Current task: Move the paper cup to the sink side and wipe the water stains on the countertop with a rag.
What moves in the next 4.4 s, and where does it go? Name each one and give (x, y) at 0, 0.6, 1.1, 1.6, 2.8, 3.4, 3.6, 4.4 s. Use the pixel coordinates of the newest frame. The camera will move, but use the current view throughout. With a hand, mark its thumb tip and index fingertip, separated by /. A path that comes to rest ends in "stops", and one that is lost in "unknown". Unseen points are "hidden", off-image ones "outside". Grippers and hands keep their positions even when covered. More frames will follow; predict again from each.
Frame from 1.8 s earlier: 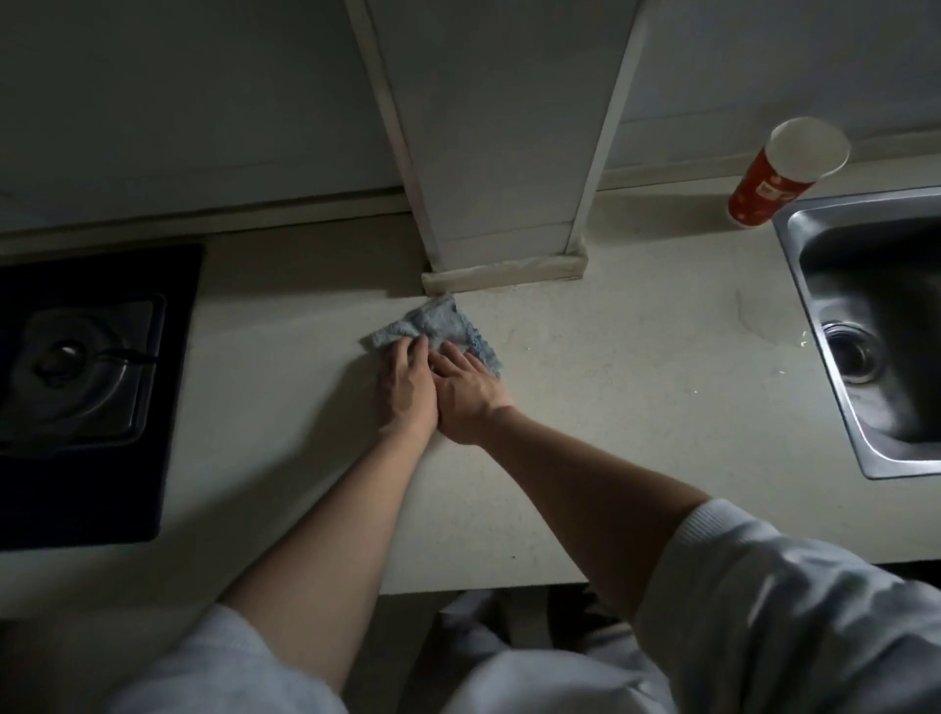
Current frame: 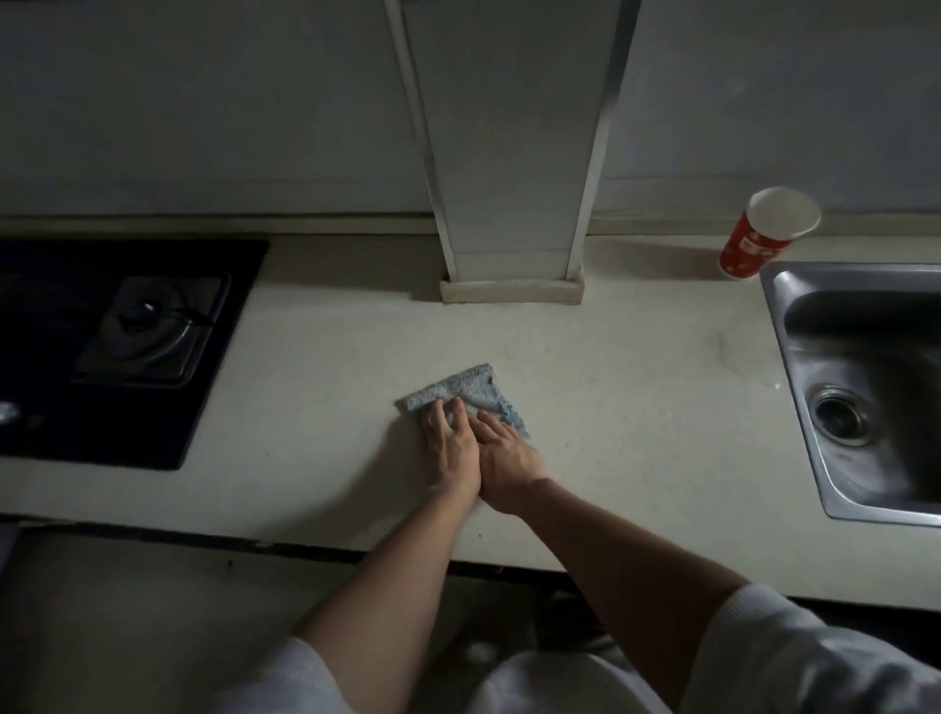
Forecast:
blue-gray rag: (468, 402) (478, 332) (526, 321) (592, 355) (547, 397) (672, 407) (646, 466) (545, 482)
left hand: (451, 422)/(441, 395) (470, 350)/(464, 333) (527, 323)/(517, 312) (584, 374)/(581, 351) unknown
right hand: (462, 462)/(455, 413) (463, 381)/(467, 339) (509, 365)/(514, 326) (585, 412)/(585, 363) (543, 453)/(534, 405) unknown

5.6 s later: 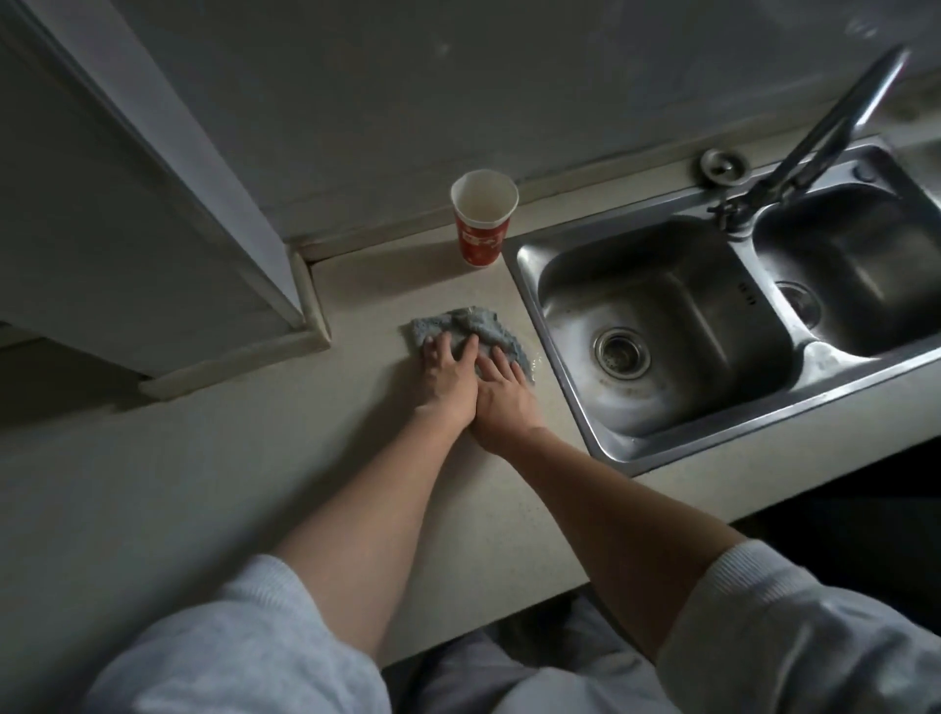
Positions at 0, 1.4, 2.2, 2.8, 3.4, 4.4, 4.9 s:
blue-gray rag: (470, 339) (435, 324) (539, 380) (531, 490) (229, 618) (447, 410) (421, 321)
left hand: (463, 364)/(463, 329) (439, 341)/(430, 318) (549, 406)/(551, 373) (527, 524)/(523, 475) (235, 658)/(220, 602) (451, 436)/(450, 399) (421, 347)/(409, 314)
right hand: (460, 402)/(460, 353) (443, 379)/(426, 341) (540, 446)/(534, 396) (525, 579)/(499, 528) outside/(206, 662) (446, 488)/(444, 441) (414, 391)/(405, 346)

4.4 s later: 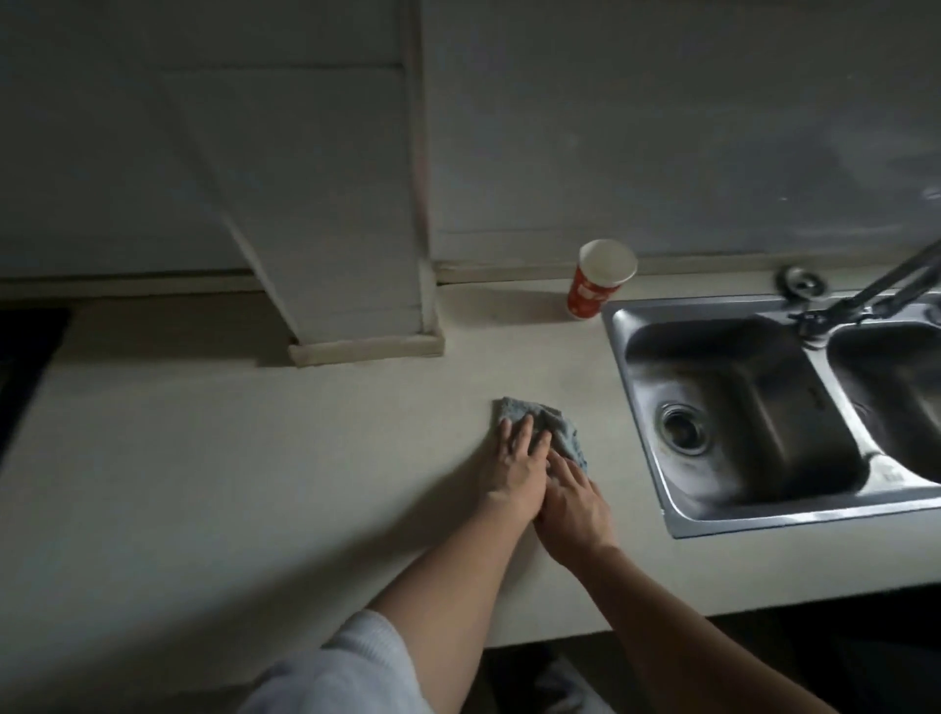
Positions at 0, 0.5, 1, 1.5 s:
blue-gray rag: (540, 431) (527, 351) (508, 353) (489, 305)
left hand: (540, 455)/(541, 423) (522, 374)/(515, 344) (496, 374)/(493, 344) (481, 324)/(476, 293)
right hand: (529, 500)/(530, 459) (515, 408)/(509, 370) (502, 402)/(491, 370) (479, 353)/(477, 315)

